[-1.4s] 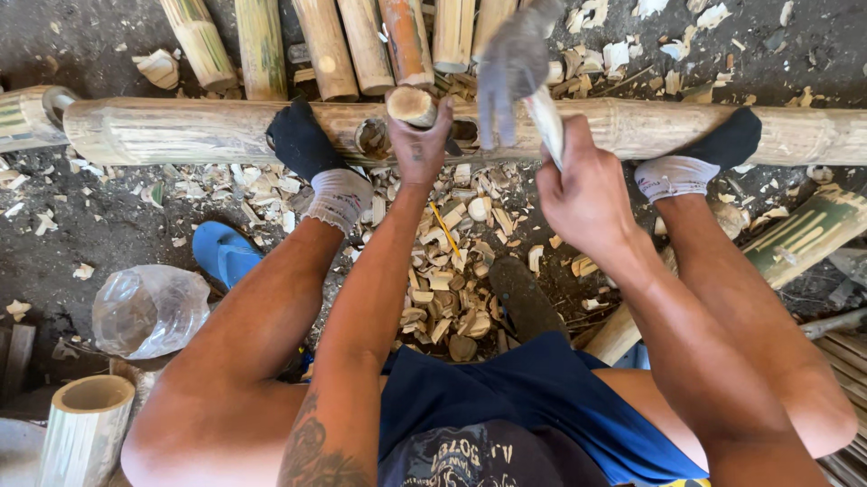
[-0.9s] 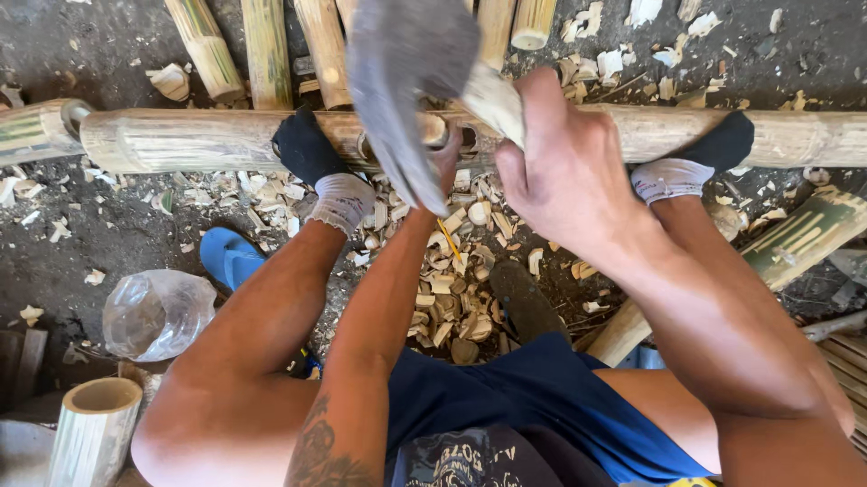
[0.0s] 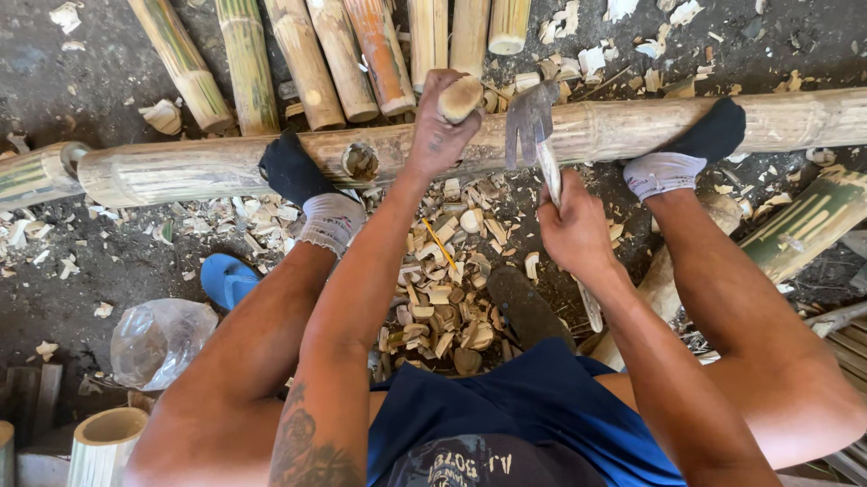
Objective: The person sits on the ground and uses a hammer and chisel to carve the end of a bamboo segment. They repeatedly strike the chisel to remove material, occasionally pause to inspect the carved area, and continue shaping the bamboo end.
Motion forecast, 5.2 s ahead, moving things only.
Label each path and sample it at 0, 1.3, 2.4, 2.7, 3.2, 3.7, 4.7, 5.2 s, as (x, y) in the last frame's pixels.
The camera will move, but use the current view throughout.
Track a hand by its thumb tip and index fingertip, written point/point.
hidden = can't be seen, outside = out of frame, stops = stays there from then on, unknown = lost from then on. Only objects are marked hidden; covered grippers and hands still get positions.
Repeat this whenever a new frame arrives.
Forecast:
claw hammer with pale wooden handle: (546, 156) (534, 111) (542, 134) (522, 136) (460, 125) (481, 130) (552, 128) (478, 133)
chisel with round wooden handle: (454, 110) (464, 131) (421, 102) (409, 104) (425, 134) (442, 150) (418, 115) (442, 135)
left hand: (482, 112)/(472, 77) (489, 145)/(480, 108) (450, 101)/(421, 77) (444, 89)/(412, 72) (465, 118)/(440, 91) (469, 145)/(455, 125) (451, 105)/(418, 84) (471, 125)/(443, 98)
right hand: (554, 202)/(551, 194) (558, 161)/(559, 136) (548, 181)/(548, 171) (533, 178)/(530, 169) (512, 150)/(501, 126) (523, 167)/(518, 151) (561, 173)/(564, 159) (527, 154)/(526, 139)

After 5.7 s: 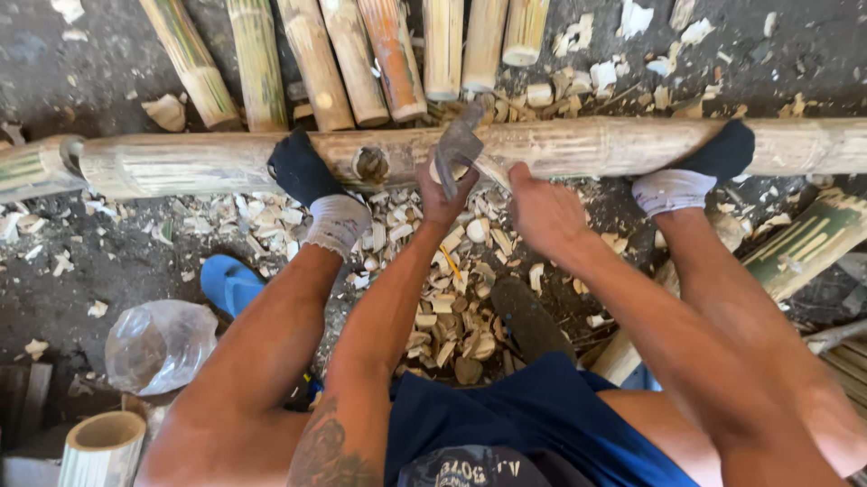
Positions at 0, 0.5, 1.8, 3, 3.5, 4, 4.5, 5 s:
claw hammer with pale wooden handle: (484, 164) (500, 195) (542, 280) (480, 246) (486, 273) (487, 270) (472, 234) (471, 292)
chisel with round wooden handle: (448, 170) (455, 176) (467, 206) (452, 196) (448, 202) (445, 199) (446, 185) (442, 179)
left hand: (450, 151)/(447, 135) (486, 196)/(478, 170) (476, 244)/(496, 214) (473, 229)/(480, 194) (444, 237)/(468, 224) (440, 229)/(462, 206) (445, 213)/(457, 187) (447, 207)/(458, 172)
right hand: (523, 196)/(523, 184) (532, 217)/(534, 211) (532, 276)/(526, 274) (478, 251)/(493, 244) (485, 285)/(505, 279) (483, 278)/(507, 273) (466, 255)/(496, 257) (473, 257)/(477, 254)

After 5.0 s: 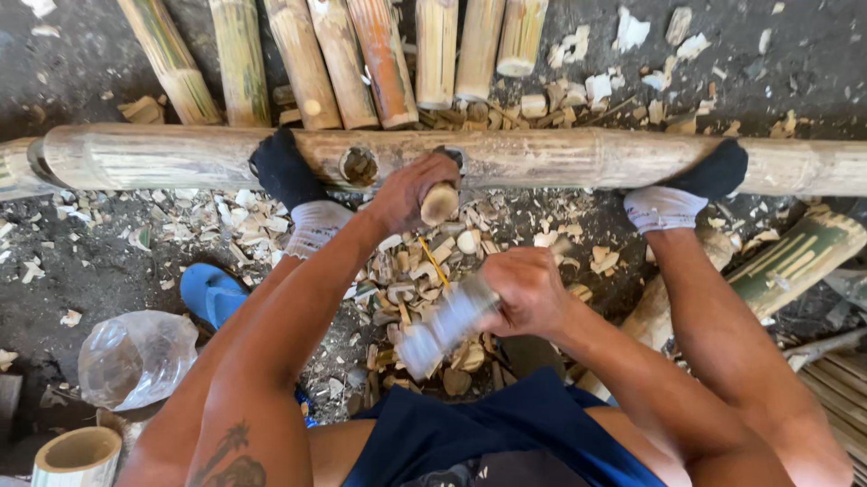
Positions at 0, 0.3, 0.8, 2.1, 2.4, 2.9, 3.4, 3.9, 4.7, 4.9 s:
claw hammer with pale wooden handle: (467, 311) (489, 241) (527, 256) (497, 283) (502, 259) (509, 287) (503, 310) (514, 270) (526, 244) (534, 269)
chisel with round wooden handle: (440, 189) (453, 184) (433, 93) (470, 214) (471, 205) (474, 211) (480, 214) (474, 205) (477, 200) (483, 208)
left hand: (444, 217)/(457, 183) (482, 217)/(485, 182) (464, 121)/(436, 76) (467, 239)/(501, 228) (463, 236)/(500, 226) (466, 229)/(494, 216) (474, 240)/(502, 224) (471, 230)/(499, 216) (484, 214)/(508, 198) (492, 238)/(514, 222)
right hand: (471, 276)/(475, 272) (484, 247)/(496, 230) (526, 272)/(538, 265) (488, 309)/(523, 303) (505, 305)/(523, 302) (506, 300)/(533, 290) (501, 330)/(535, 313) (512, 295)/(536, 297) (525, 253)/(536, 252) (536, 280)/(549, 281)

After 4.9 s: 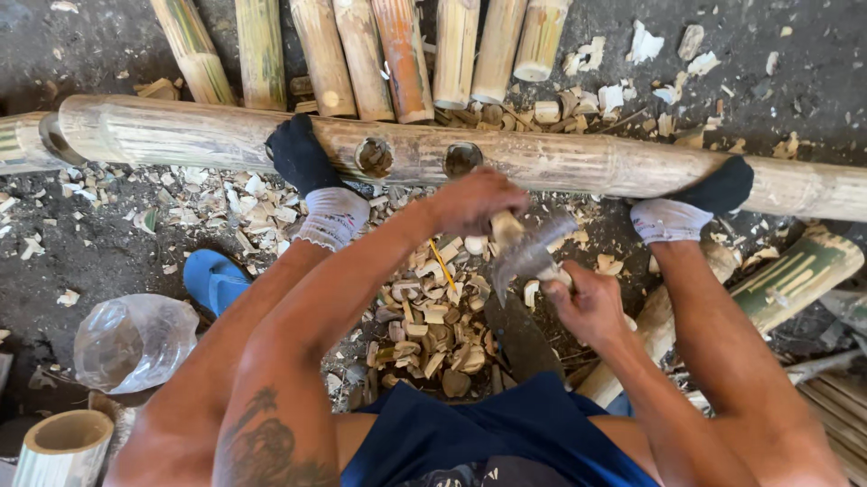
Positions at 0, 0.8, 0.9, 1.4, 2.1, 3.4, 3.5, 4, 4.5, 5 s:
claw hammer with pale wooden handle: (545, 268) (542, 262) (551, 284) (517, 201) (531, 274) (462, 301) (473, 270) (464, 253) (512, 256) (539, 279)
chisel with round wooden handle: (496, 206) (501, 201) (504, 203) (480, 160) (459, 207) (453, 198) (453, 196) (457, 183) (478, 179) (488, 195)
left hand: (503, 236)/(527, 221) (503, 232)/(534, 209) (505, 232)/(530, 208) (512, 190)/(518, 171) (456, 228)/(480, 220) (451, 198)/(473, 191) (453, 204)/(471, 189) (461, 204)/(477, 177) (478, 199)/(507, 183) (487, 212)/(513, 208)
right hand: (547, 278)/(558, 281) (544, 277)/(553, 279) (543, 276)/(552, 280) (520, 220)/(533, 210) (530, 283)/(547, 294) (463, 298)/(502, 278) (464, 273)/(501, 265) (464, 267)/(497, 263) (514, 267)/(535, 268) (535, 289)/(563, 294)

